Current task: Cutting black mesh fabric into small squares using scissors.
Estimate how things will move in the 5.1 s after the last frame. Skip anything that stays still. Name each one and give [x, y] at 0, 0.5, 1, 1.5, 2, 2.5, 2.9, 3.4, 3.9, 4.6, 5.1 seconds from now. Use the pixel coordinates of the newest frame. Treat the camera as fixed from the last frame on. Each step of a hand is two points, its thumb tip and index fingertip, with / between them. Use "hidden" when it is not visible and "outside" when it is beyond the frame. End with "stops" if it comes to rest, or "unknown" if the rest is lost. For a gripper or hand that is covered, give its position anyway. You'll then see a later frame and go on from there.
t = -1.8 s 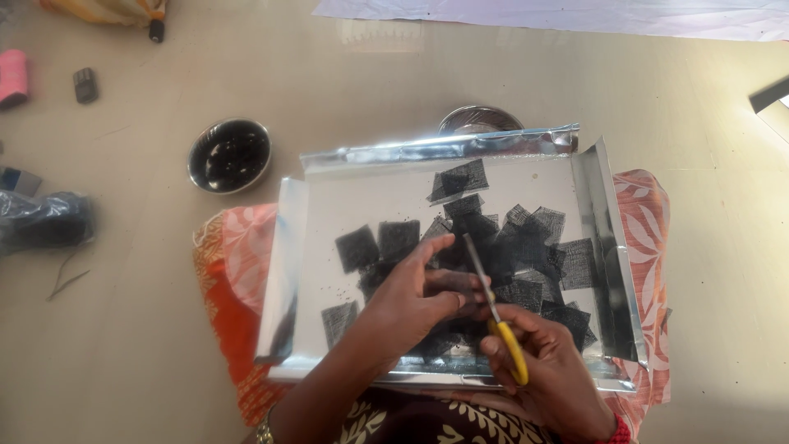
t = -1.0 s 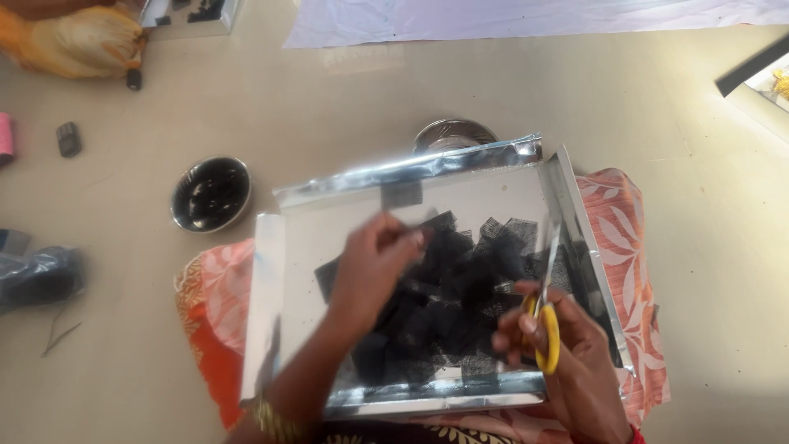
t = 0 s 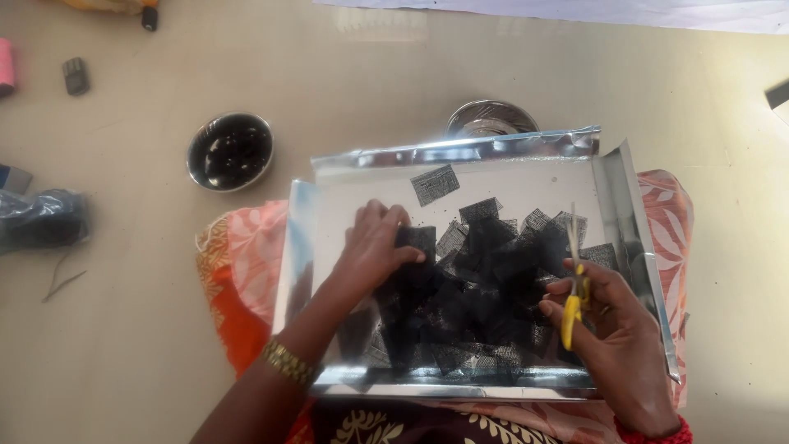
yellow-handled scissors: [576, 284] [557, 280] [566, 272] [544, 279] [563, 276] [559, 273] [509, 358] [482, 361] [491, 355] [489, 340] [490, 335]
black mesh fabric strip: [415, 244] [457, 273] [503, 297] [501, 310] [499, 306] [483, 302] [437, 262] [461, 255] [461, 249] [470, 257] [477, 261]
left hand: [424, 259]/[406, 232] [476, 298]/[466, 272] [492, 302]/[497, 308] [513, 321]/[493, 318] [470, 310]/[464, 311] [460, 296]/[469, 295] [421, 243]/[433, 245] [446, 249]/[443, 257] [434, 239]/[442, 234] [449, 246]/[457, 243] [449, 251]/[466, 251]
right hand: [550, 311]/[567, 263] [527, 308]/[539, 256] [533, 301]/[548, 253] [514, 313]/[521, 266] [534, 309]/[539, 267] [531, 301]/[540, 258] [517, 405]/[496, 368] [485, 411]/[468, 368] [497, 397]/[475, 362] [487, 371]/[471, 338] [485, 373]/[475, 338]

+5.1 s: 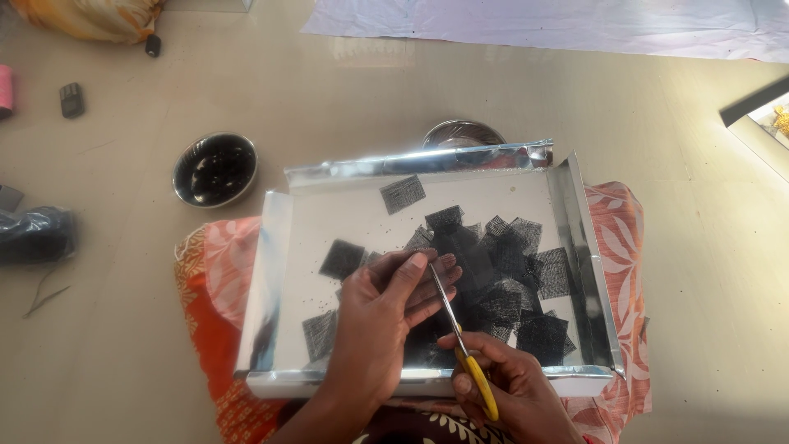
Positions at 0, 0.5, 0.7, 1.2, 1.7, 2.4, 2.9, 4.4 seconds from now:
yellow-handled scissors: [461, 343] [470, 339] [469, 338] [474, 332] [582, 304] [496, 327] [467, 332] [485, 297]
black mesh fabric strip: [439, 268] [449, 277] [450, 277] [440, 291] hidden hidden hidden hidden
left hand: [416, 259]/[434, 259] [429, 271]/[448, 268] [431, 271]/[450, 268] [435, 277]/[448, 272] [449, 416]/[456, 362] [456, 404]/[459, 373] [437, 383]/[434, 304] [434, 341]/[424, 291]
right hand: [455, 378]/[448, 346] [461, 373]/[448, 340] [460, 372]/[448, 341] [467, 357]/[457, 334] [564, 320]/[555, 294] [482, 354]/[493, 330] [467, 363]/[470, 329] [482, 320]/[495, 294]

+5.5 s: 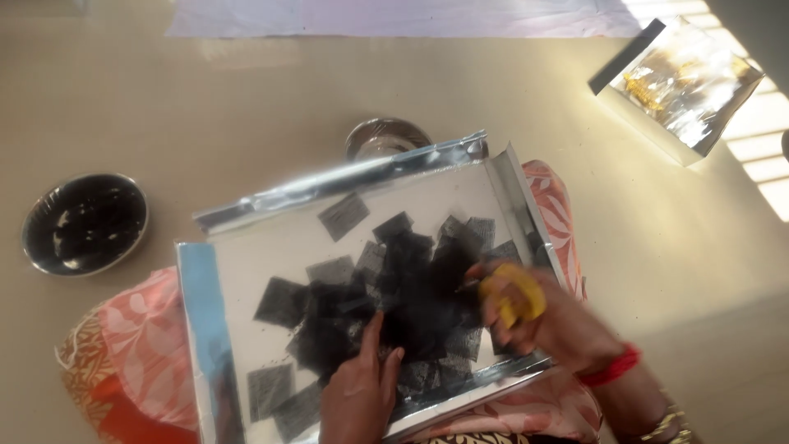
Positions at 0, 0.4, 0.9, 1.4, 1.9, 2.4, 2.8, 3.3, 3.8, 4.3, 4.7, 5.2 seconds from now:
yellow-handled scissors: [505, 290] [572, 291] [429, 298] [436, 293] [432, 300] [446, 294] [512, 231] [503, 261] [454, 308] [460, 301] [565, 249] [508, 268]
left hand: [399, 351]/[377, 307] [409, 355]/[378, 292] [420, 363]/[408, 332] [423, 372]/[415, 329] [401, 377]/[402, 337] [416, 364]/[405, 337] [427, 361]/[420, 342] [428, 364]/[418, 344] [436, 365]/[431, 343] [435, 359]/[431, 334] [441, 358]/[438, 335] [456, 324]/[451, 287]
right hand: [505, 273]/[472, 275] [550, 293]/[549, 235] [438, 325]/[438, 293] [442, 318]/[444, 293] [443, 327]/[438, 292] [448, 319]/[439, 292] [531, 227]/[494, 235] [504, 282]/[496, 257] [464, 332]/[468, 313] [467, 322]/[468, 306] [541, 282]/[530, 247] [500, 288]/[500, 258]

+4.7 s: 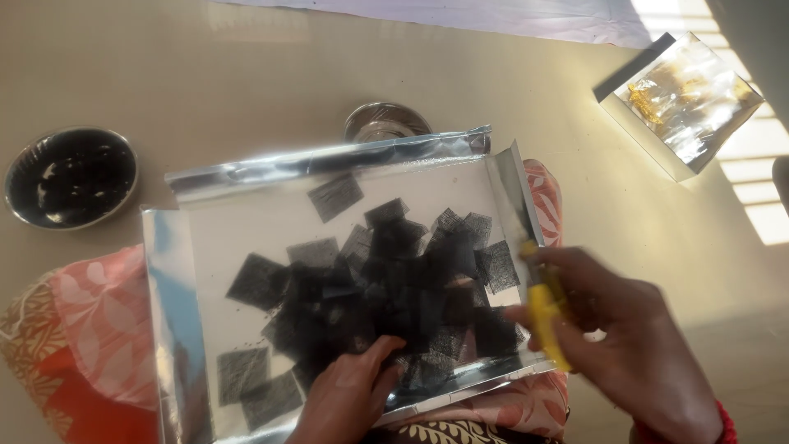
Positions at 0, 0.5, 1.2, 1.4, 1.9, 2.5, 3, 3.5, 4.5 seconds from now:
yellow-handled scissors: [538, 274] [479, 285] [485, 295] [485, 290] [482, 288] [482, 296] [459, 286] [452, 303] [455, 297]
pile of black mesh squares: [376, 302] [356, 304] [370, 313] [362, 309] [361, 311] [366, 313] [358, 308] [339, 301] [328, 301]
left hand: [400, 371]/[401, 346] [419, 339]/[417, 300] [357, 274]/[339, 240] [416, 328]/[409, 287] [396, 301]/[402, 282] [299, 299]/[297, 270] [342, 348]/[336, 295] [321, 326]/[326, 315] [397, 342]/[388, 324]
right hand: [509, 306]/[503, 267] [468, 306]/[471, 274] [482, 316]/[488, 288] [483, 310]/[491, 285] [483, 315]/[491, 290] [489, 313]/[491, 289] [451, 315]/[462, 297] [450, 331]/[455, 304] [458, 322]/[462, 290]

